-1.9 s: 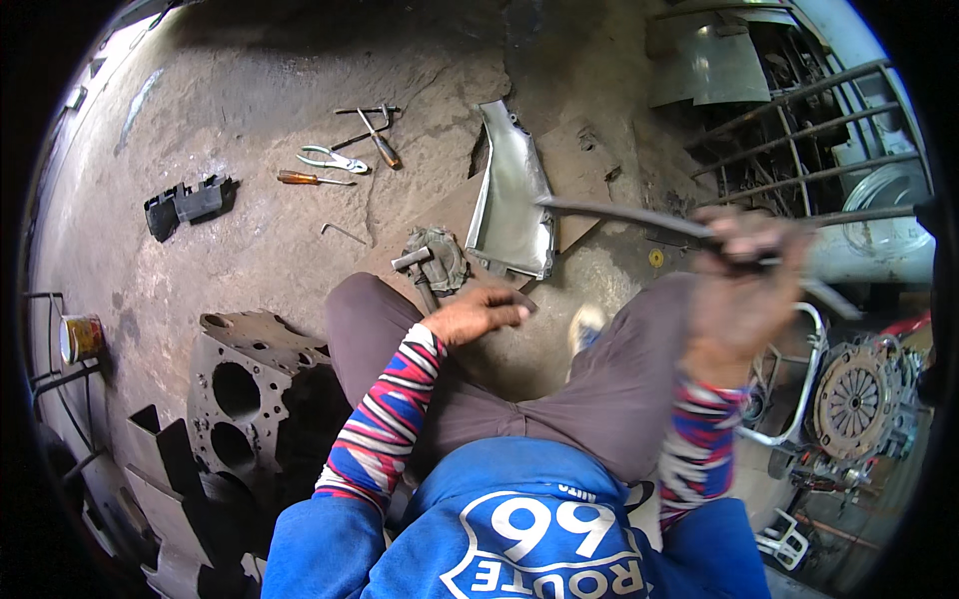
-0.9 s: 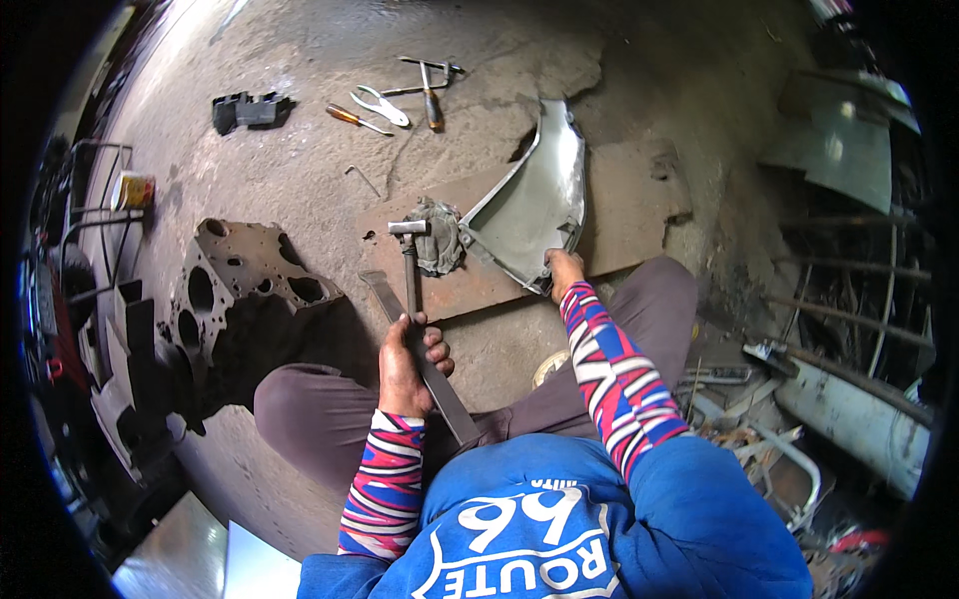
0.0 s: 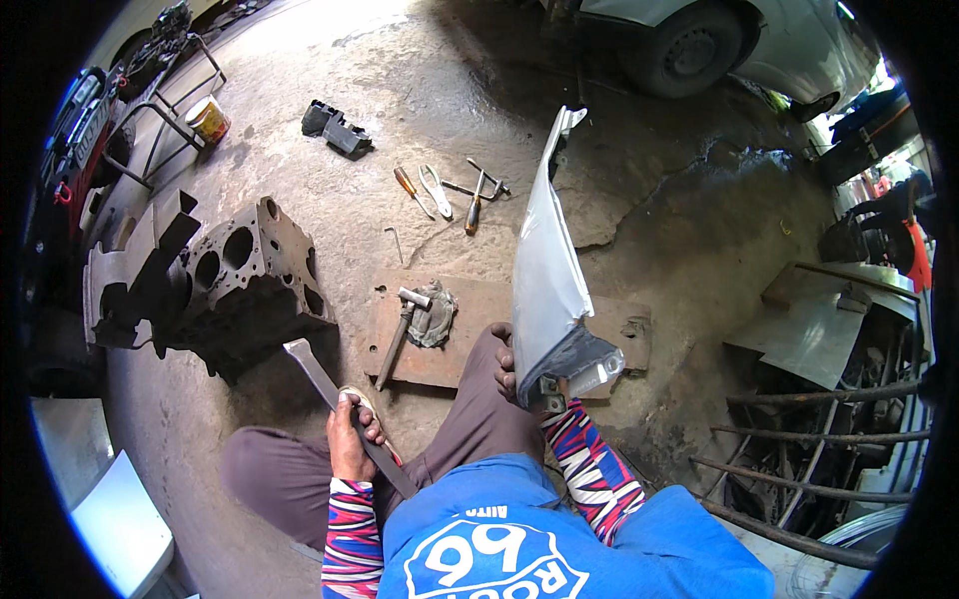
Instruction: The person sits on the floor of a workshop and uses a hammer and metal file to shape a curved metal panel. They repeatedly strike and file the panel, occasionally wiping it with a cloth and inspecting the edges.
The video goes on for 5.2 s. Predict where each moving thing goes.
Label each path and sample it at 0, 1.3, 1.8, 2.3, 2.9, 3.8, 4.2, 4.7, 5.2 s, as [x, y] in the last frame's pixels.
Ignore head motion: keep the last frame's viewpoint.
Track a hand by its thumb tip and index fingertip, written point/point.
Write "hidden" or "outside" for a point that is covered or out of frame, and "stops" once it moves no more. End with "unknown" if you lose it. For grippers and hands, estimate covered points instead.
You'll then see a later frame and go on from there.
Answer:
curved silver metal panel: [548, 270] [552, 336] [529, 329] [557, 315] [505, 291] [479, 292] [469, 288] [470, 291] [472, 300]
long flat steel bar: [351, 422] [388, 398] [380, 394] [398, 367] [422, 392] [461, 369] [478, 353] [477, 349] [449, 347]
steel-headed hammer: [402, 329] [402, 329] [402, 329] [402, 329] [402, 329] [402, 329] [402, 329] [401, 335] [355, 316]
left hand: [342, 395]/[355, 401] [391, 374]/[396, 375] [380, 352]/[390, 357] [405, 359]/[408, 348] [422, 409]/[424, 383] [470, 344]/[473, 358] [465, 356]/[469, 358] [415, 353]/[402, 343] [388, 355]/[385, 342]
right hand: [552, 327]/[499, 330] [541, 401]/[515, 388] [530, 379]/[529, 385] [542, 373]/[572, 361] [495, 346]/[531, 307] [483, 350]/[499, 315] [461, 357]/[465, 335] [475, 348]/[480, 343] [439, 359]/[442, 340]

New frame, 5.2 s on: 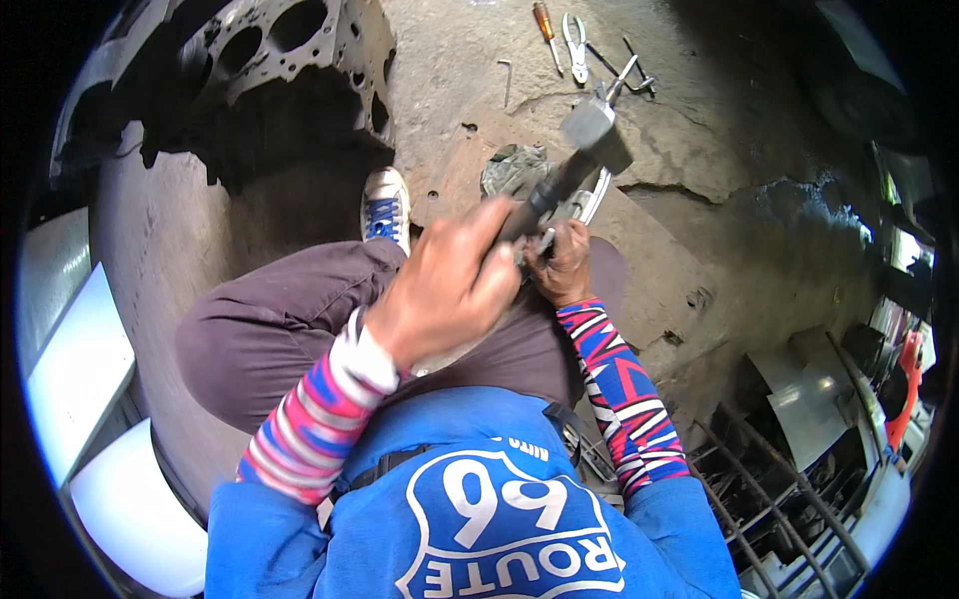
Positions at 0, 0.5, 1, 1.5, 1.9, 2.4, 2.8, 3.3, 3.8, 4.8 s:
curved silver metal panel: [590, 198] [593, 170] [594, 175] [597, 182] [598, 191] [595, 188] [592, 184] [609, 201] [601, 177] [599, 194]
long flat steel bar: [544, 241] [536, 246] [554, 236] [570, 250] [588, 260] [582, 259] [562, 268] [585, 245] [609, 254] [642, 267]
steel-headed hammer: [536, 210] [500, 346] [524, 312] [491, 264] [466, 245] [478, 254] [479, 279] [637, 263] [582, 283] [441, 246]
left hand: [512, 257]/[507, 230] [493, 344]/[479, 328] [504, 319]/[484, 311] [487, 279]/[461, 279] [478, 247]/[470, 257] [489, 263]/[487, 247] [487, 291]/[481, 285] [585, 244]/[584, 224] [551, 271]/[551, 252] [470, 236]/[478, 232]
right hand: [524, 247]/[541, 230] [517, 251]/[536, 220] [542, 243]/[558, 237] [553, 242]/[565, 244] [592, 260]/[600, 255] [583, 246]/[593, 251] [554, 268]/[571, 268] [560, 246]/[583, 240] [567, 251]/[583, 247] [690, 270]/[675, 270]

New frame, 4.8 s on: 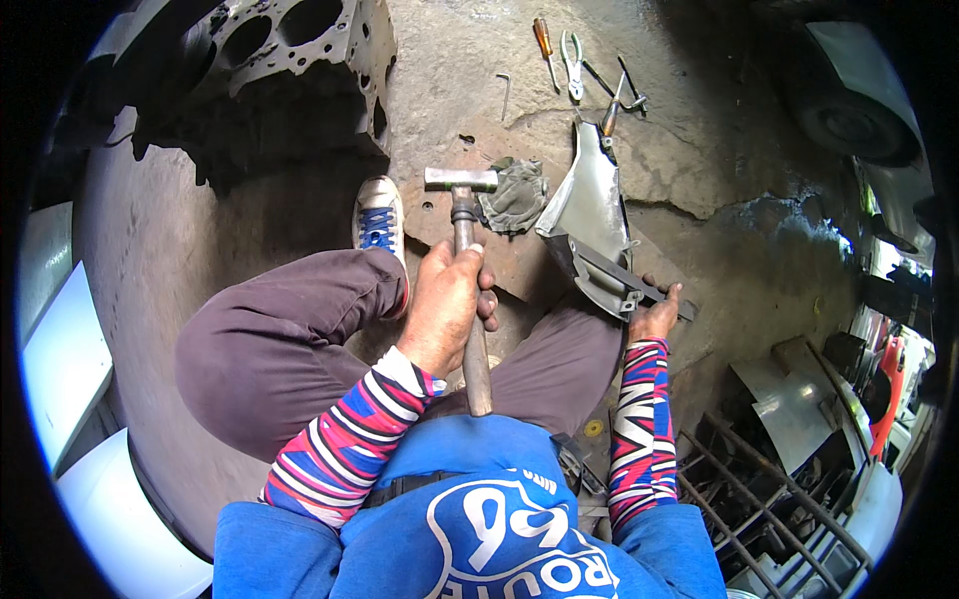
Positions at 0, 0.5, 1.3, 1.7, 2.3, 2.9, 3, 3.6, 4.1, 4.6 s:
curved silver metal panel: [592, 210] [590, 215] [578, 191] [587, 210] [583, 182] [581, 165] [579, 166] [584, 186] [587, 197] [586, 195]
long flat steel bar: [632, 282] [619, 277] [575, 278] [584, 274] [584, 268] [584, 263] [579, 262] [591, 274] [577, 260] [577, 262]
steel-headed hammer: [466, 255] [480, 281] [486, 286] [544, 233] [565, 266] [565, 232] [566, 237] [581, 275] [486, 281] [489, 284]
left hand: [480, 247]/[485, 244] [495, 278]/[496, 282] [498, 284]/[500, 284] [548, 243]/[550, 239] [565, 282]/[557, 274] [569, 250]/[559, 240] [564, 255]/[556, 242] [565, 299]/[575, 264] [498, 280]/[493, 283] [500, 289]/[494, 290]
right hand: [680, 284]/[665, 284] [685, 283]/[662, 280] [570, 266]/[580, 268] [573, 264]/[586, 257] [573, 263]/[586, 262] [581, 244]/[586, 255] [577, 244]/[583, 254] [575, 256]/[586, 259] [576, 243]/[583, 249] [576, 247]/[582, 259]

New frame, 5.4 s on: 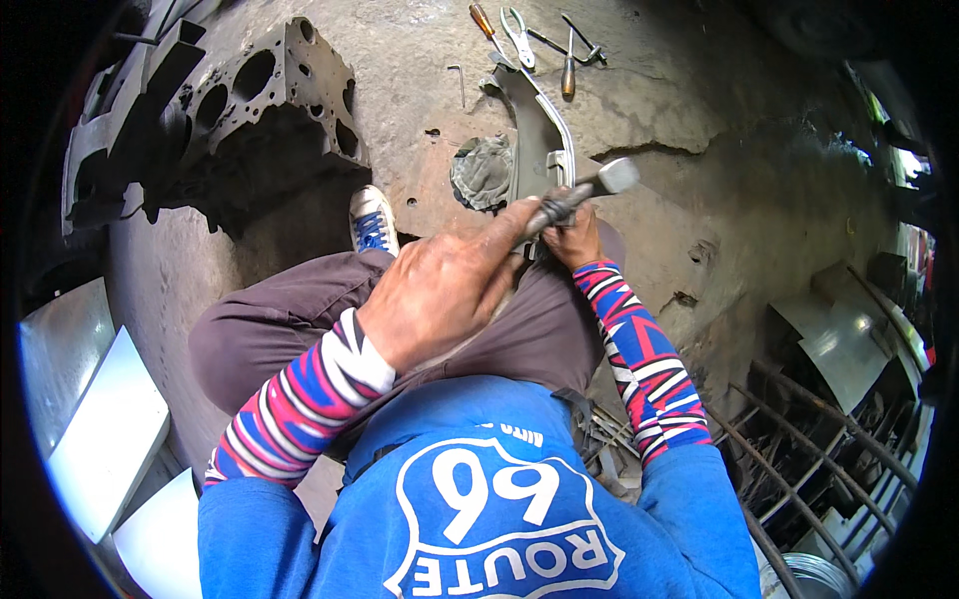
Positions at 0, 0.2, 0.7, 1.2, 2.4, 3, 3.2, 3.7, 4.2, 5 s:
curved silver metal panel: [536, 145] [539, 143] [536, 144] [549, 159] [594, 192] [605, 218] [602, 224] [600, 234] stops
long flat steel bar: [547, 217] [547, 217] [547, 217] [551, 216] [567, 246] [550, 256] [541, 260] [535, 255] [527, 249] [535, 243]
steel-headed hammer: [542, 217] [597, 254] [523, 222] [482, 219] [508, 246] [517, 230] [516, 225] [516, 217] [505, 197] [491, 202]
left hand: [505, 267]/[530, 203] [530, 283]/[576, 215] [484, 255]/[500, 213] [477, 244]/[468, 216] [508, 259]/[499, 252] [518, 242]/[507, 233] [513, 241]/[497, 237] [511, 229]/[498, 227] [501, 211]/[481, 208] [508, 224]/[492, 217]
right hand: [539, 217]/[544, 211] [526, 209]/[536, 198] [527, 210]/[532, 203] [539, 203]/[547, 202] [587, 277]/[603, 289] [548, 281]/[554, 300] [534, 282]/[532, 302] [529, 274]/[517, 294] [520, 273]/[506, 294] [525, 270]/[512, 287]

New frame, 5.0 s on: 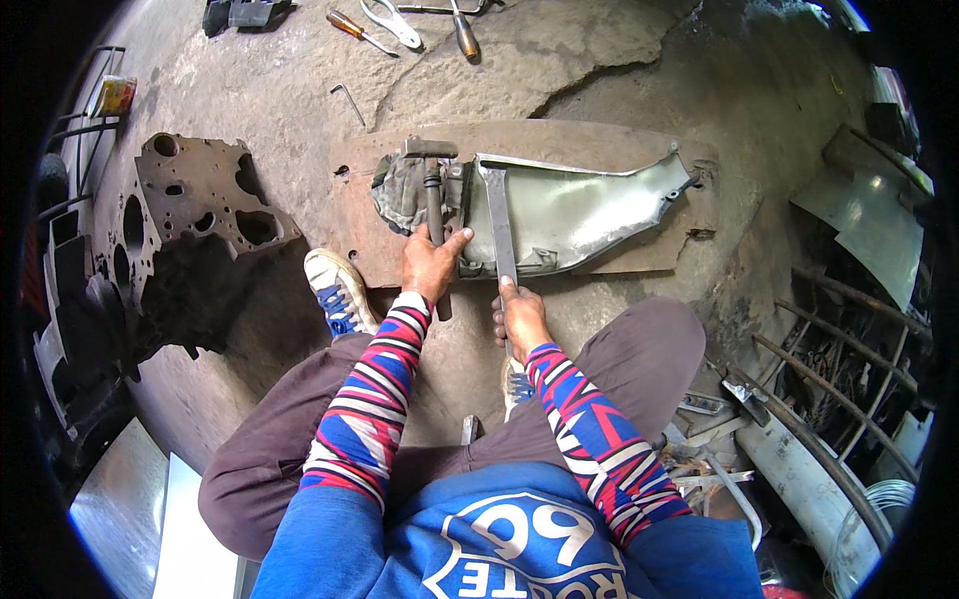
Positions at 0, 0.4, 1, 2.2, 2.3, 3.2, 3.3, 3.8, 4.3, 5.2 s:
curved silver metal panel: [572, 211] [572, 209] [582, 186] [582, 173] [584, 171] [576, 171] [576, 168] [580, 173] [576, 171] [582, 180]
long flat steel bar: [503, 243] [505, 273] [546, 256] [563, 244] [561, 243] [559, 231] [559, 233] [564, 232] [562, 234] [571, 246]
steel-headed hammer: [436, 217] [452, 241] [495, 274] [439, 245] [438, 244] [561, 367] [609, 431] [587, 401] [581, 361] [429, 325]
left hand: [464, 235]/[446, 232] [477, 257]/[477, 258] [517, 264]/[529, 269] [474, 279]/[460, 287] [469, 280]/[452, 284] [553, 418]/[512, 403] [580, 465]/[543, 440] [535, 422]/[497, 402] [567, 411]/[527, 397] [434, 360]/[420, 355]
right hand: [504, 277]/[497, 302] [502, 291]/[491, 307] [528, 301]/[554, 259] [543, 256]/[552, 237] [542, 255]/[550, 237] [542, 250]/[551, 230] [545, 251]/[552, 231] [551, 242]/[560, 228] [552, 242]/[561, 227] [592, 266]/[594, 241]

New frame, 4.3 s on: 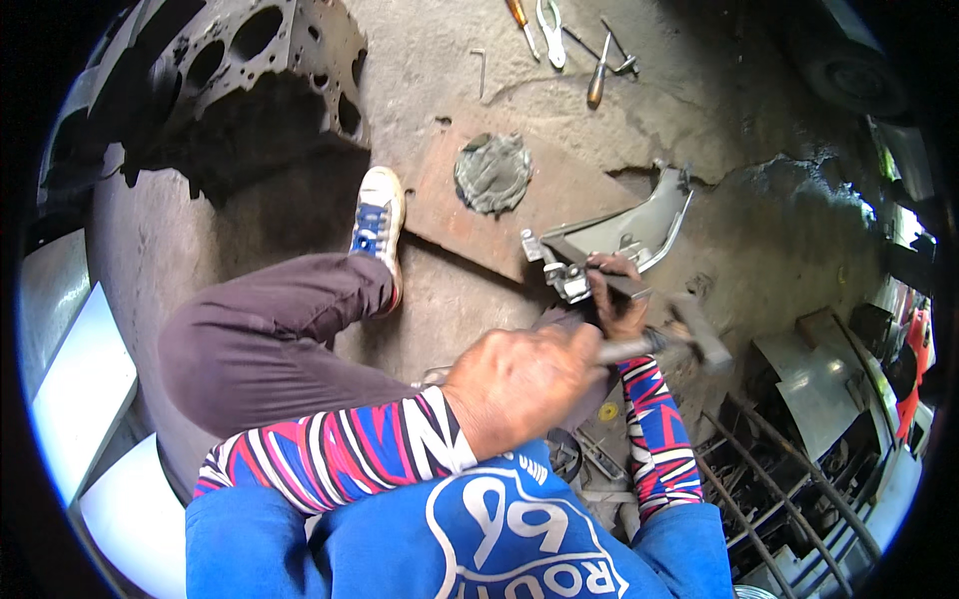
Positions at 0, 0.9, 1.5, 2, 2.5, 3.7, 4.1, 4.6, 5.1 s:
curved silver metal panel: [629, 234] [632, 242] [622, 256] [622, 256] [653, 231] [654, 224] [657, 223] [646, 217] [642, 216]
long flat steel bar: [599, 271] [602, 283] [579, 300] [594, 277] [611, 248] [606, 205] [604, 206] [602, 207] [595, 202]
steel-headed hammer: [617, 352] [489, 282] [491, 267] [482, 275] [514, 292] [591, 213] [618, 227] [588, 210] [605, 191]
left hand: [588, 385]/[571, 362] [480, 310]/[466, 302] [486, 293]/[488, 287] [486, 295]/[479, 298] [504, 316]/[499, 312] [547, 257]/[574, 196] [553, 265]/[598, 205] [543, 265]/[577, 189] [555, 260]/[590, 168]
right hand: [589, 272]/[601, 266] [613, 303]/[618, 288] [598, 344]/[589, 346] [603, 312]/[602, 298] [604, 240]/[606, 243] [578, 192]/[581, 198] [582, 198]/[584, 203] [569, 196]/[590, 212] [565, 193]/[585, 207]

